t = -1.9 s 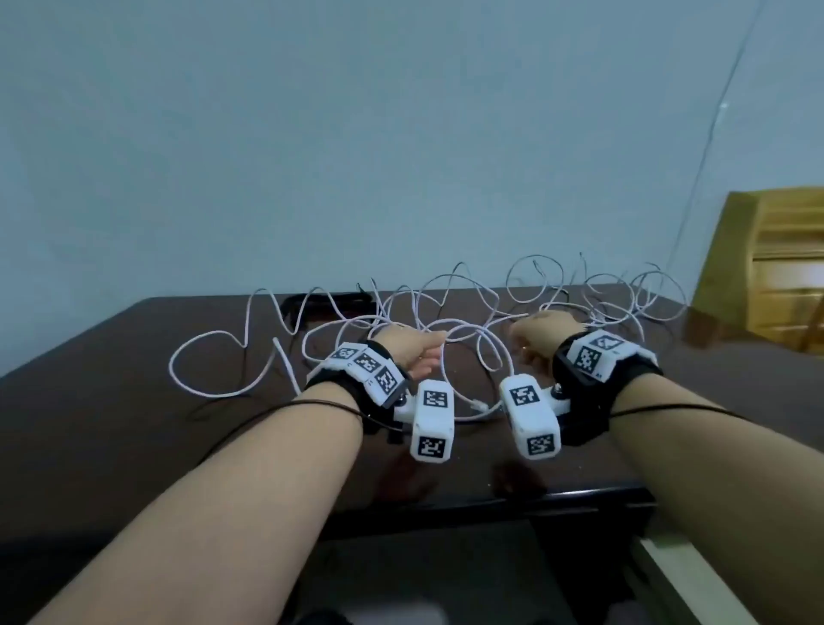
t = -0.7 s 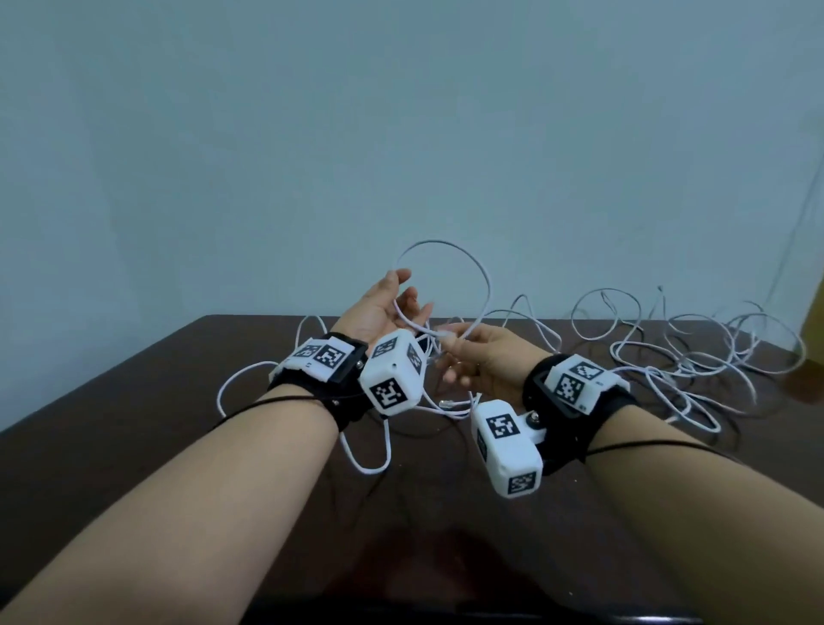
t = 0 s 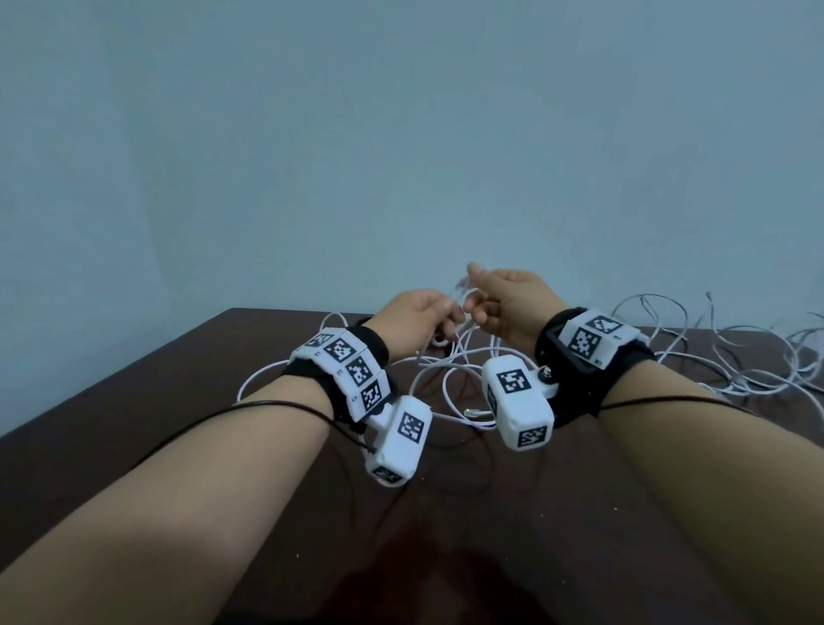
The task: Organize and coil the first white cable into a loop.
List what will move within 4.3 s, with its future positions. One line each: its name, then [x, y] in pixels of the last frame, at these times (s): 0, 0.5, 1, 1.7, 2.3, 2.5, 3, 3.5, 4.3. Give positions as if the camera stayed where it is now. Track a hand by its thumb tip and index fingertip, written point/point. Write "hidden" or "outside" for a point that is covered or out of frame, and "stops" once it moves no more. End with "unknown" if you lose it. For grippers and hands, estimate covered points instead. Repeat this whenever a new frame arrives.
long white cable: [461, 345] [466, 325] [468, 354] [463, 349] [453, 324] [457, 347] [471, 352] [471, 363] [443, 346]
left hand: [447, 297]/[457, 319] [414, 237]/[420, 253] [433, 276]/[431, 305] [449, 312]/[473, 304] [427, 290]/[436, 303] [394, 271]/[402, 295] [416, 271]/[410, 317] [427, 283]/[444, 311] [370, 255]/[376, 283]
right hand: [469, 265]/[470, 285] [496, 346]/[507, 303] [532, 308]/[516, 309] [445, 308]/[447, 312] [440, 361]/[447, 358] [473, 390]/[495, 398] [497, 349]/[470, 343] [477, 339]/[492, 365] [518, 370]/[547, 399]

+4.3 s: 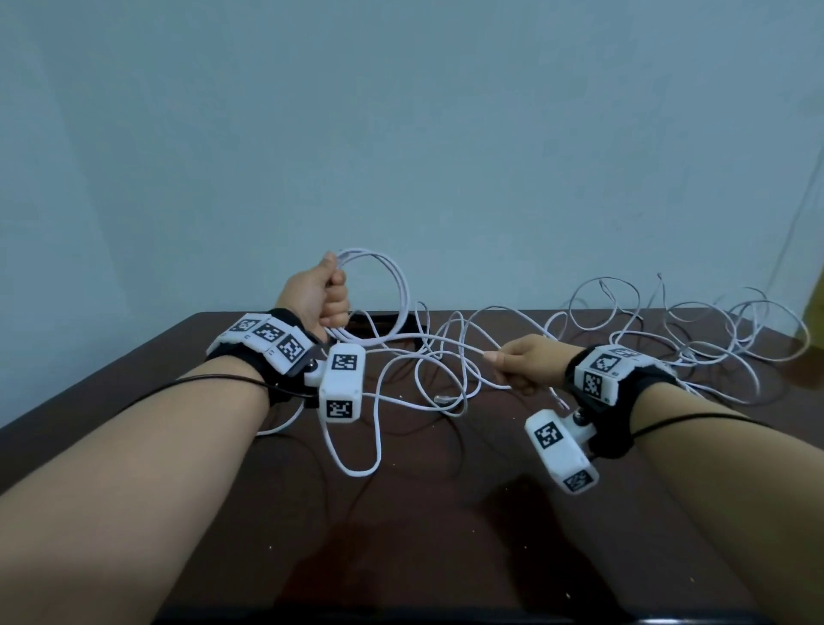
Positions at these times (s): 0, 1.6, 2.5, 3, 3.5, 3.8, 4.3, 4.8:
long white cable: [406, 335] [435, 351] [430, 338] [442, 349] [455, 356] [459, 351] [460, 327] [461, 334]
left hand: [330, 250]/[336, 277] [440, 278]/[465, 310] [380, 245]/[365, 280] [414, 268]/[395, 314] [463, 292]/[451, 326] [485, 289]/[477, 313] [472, 276]/[457, 301] [441, 254]/[436, 276]
right hand: [479, 354]/[507, 380] [434, 290]/[434, 319] [520, 357]/[533, 380] unknown

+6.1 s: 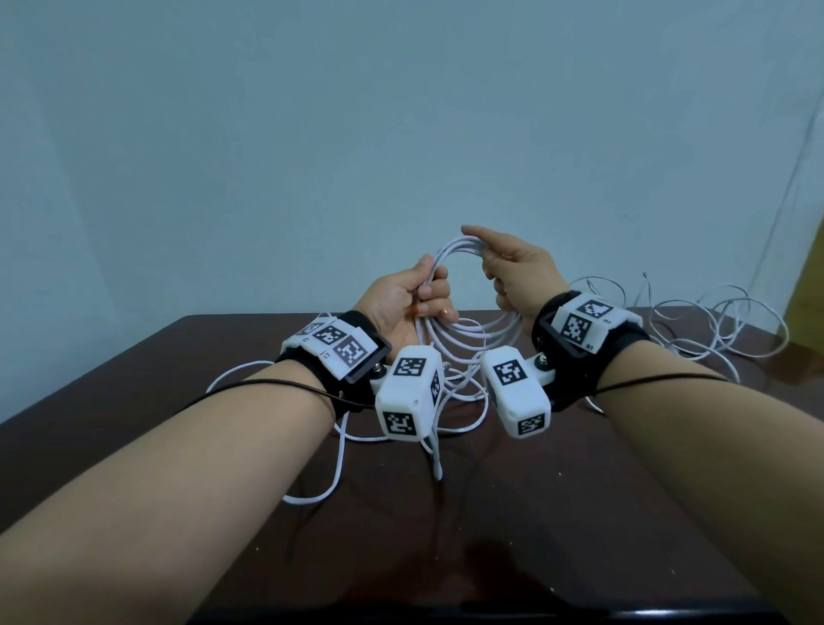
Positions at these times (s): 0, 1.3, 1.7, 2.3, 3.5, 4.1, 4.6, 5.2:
long white cable: [457, 341] [419, 322] [441, 318] [442, 318] [409, 282] [423, 313] [448, 306] [444, 308]
left hand: [430, 256]/[442, 275] [395, 233]/[385, 265] [442, 246]/[435, 271] [403, 226]/[413, 264] [326, 195]/[346, 234] [405, 230]/[390, 271] [460, 281]/[448, 301] [443, 287]/[441, 294]
right hand: [484, 252]/[465, 225] [491, 290]/[493, 292] [469, 245]/[464, 249] [476, 250]/[482, 244] [464, 353]/[476, 375] [498, 300]/[501, 299] unknown

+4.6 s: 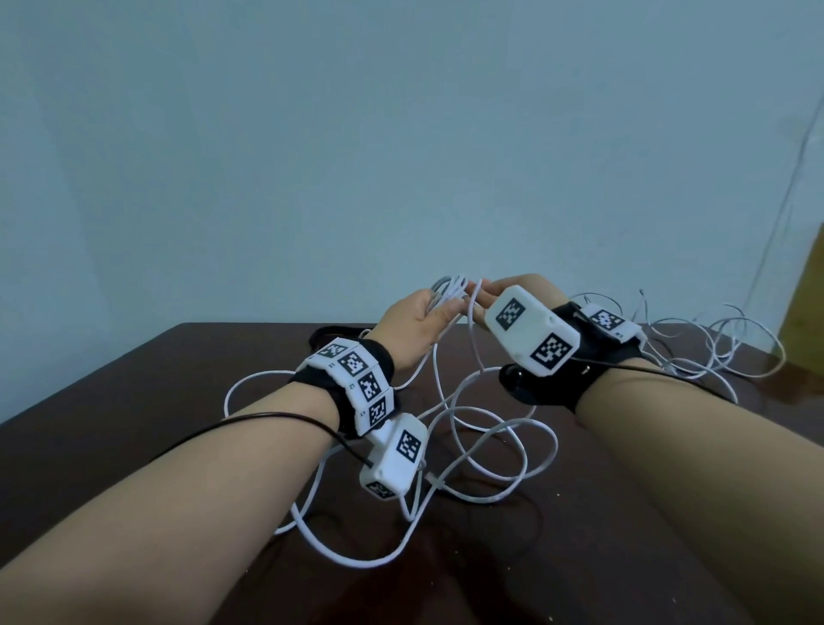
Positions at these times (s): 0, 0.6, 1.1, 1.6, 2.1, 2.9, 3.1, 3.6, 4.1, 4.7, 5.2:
long white cable: [448, 322] [444, 324] [451, 340] [449, 349] [428, 307] [397, 306] [390, 312] [389, 317] [428, 324] [434, 307] [393, 307]
left hand: [460, 297]/[448, 317] [444, 303]/[441, 310] [423, 286]/[415, 295] [433, 271]/[435, 294] [362, 244]/[374, 270] [340, 239]/[353, 271] [338, 243]/[347, 276] [349, 245]/[348, 278] [431, 275]/[421, 298] [460, 302]/[454, 309] [361, 239]/[367, 267]

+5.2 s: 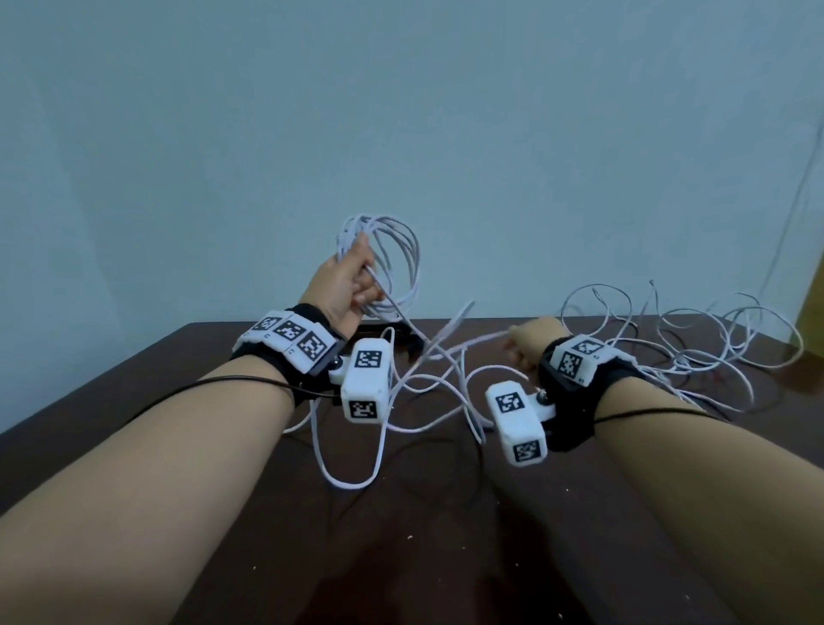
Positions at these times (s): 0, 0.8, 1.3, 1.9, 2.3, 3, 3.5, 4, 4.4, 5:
long white cable: [395, 303] [399, 292] [381, 297] [424, 323] [423, 322] [423, 313] [403, 290] [396, 301] [386, 303] [389, 316]
left hand: [361, 235]/[368, 262] [367, 240]/[369, 275] [322, 232]/[327, 266] [414, 271]/[387, 300] [432, 281]/[410, 308] [412, 282]/[407, 290] [356, 249]/[348, 261] [359, 265]/[348, 277] [336, 243]/[332, 268] [337, 252]/[334, 277]
right hand: [505, 333]/[498, 337] [402, 332]/[406, 345] [461, 356]/[484, 383] [484, 309]/[477, 317] [459, 285]/[451, 291] [443, 284]/[445, 272] [450, 290]/[428, 284] [462, 310]/[505, 343] [506, 324]/[520, 356] [555, 366]/[558, 361]

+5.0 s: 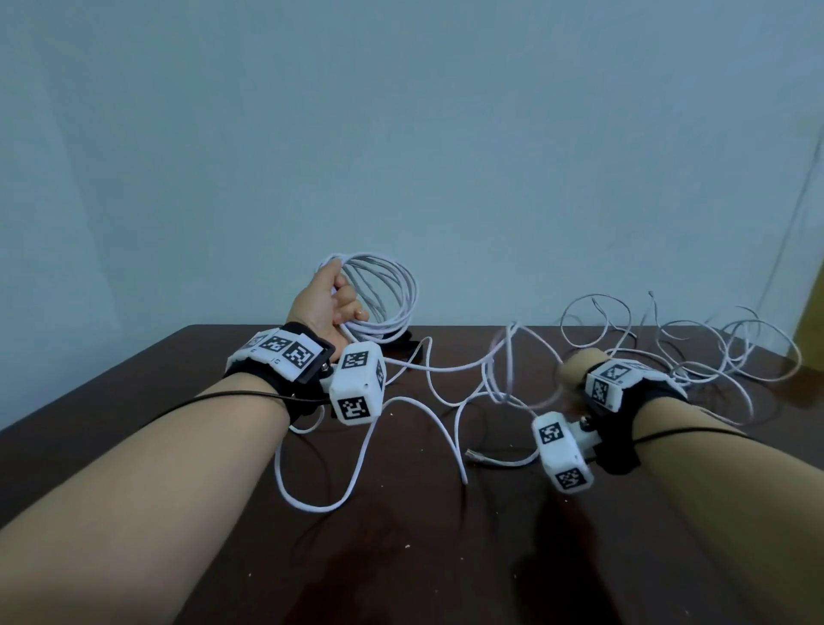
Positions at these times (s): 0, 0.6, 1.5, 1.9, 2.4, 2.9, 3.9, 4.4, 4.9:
long white cable: [390, 322] [427, 328] [413, 321] [390, 312] [385, 314] [337, 334] [388, 321] [445, 325] [443, 311]
left hand: [340, 258]/[337, 283] [394, 280]/[369, 302] [373, 260]/[374, 276] [345, 252]/[346, 268] [341, 257]/[343, 274] [287, 290]/[289, 305] [353, 262]/[355, 278] [427, 297]/[424, 304] [437, 318]/[445, 304]
right hand: [555, 376]/[559, 370] [411, 294]/[426, 301] [469, 380]/[490, 410] [501, 375]/[528, 399] [479, 345]/[482, 359] [628, 347]/[607, 331] [483, 334]/[494, 370] [477, 290]/[459, 296] [451, 289]/[460, 286]

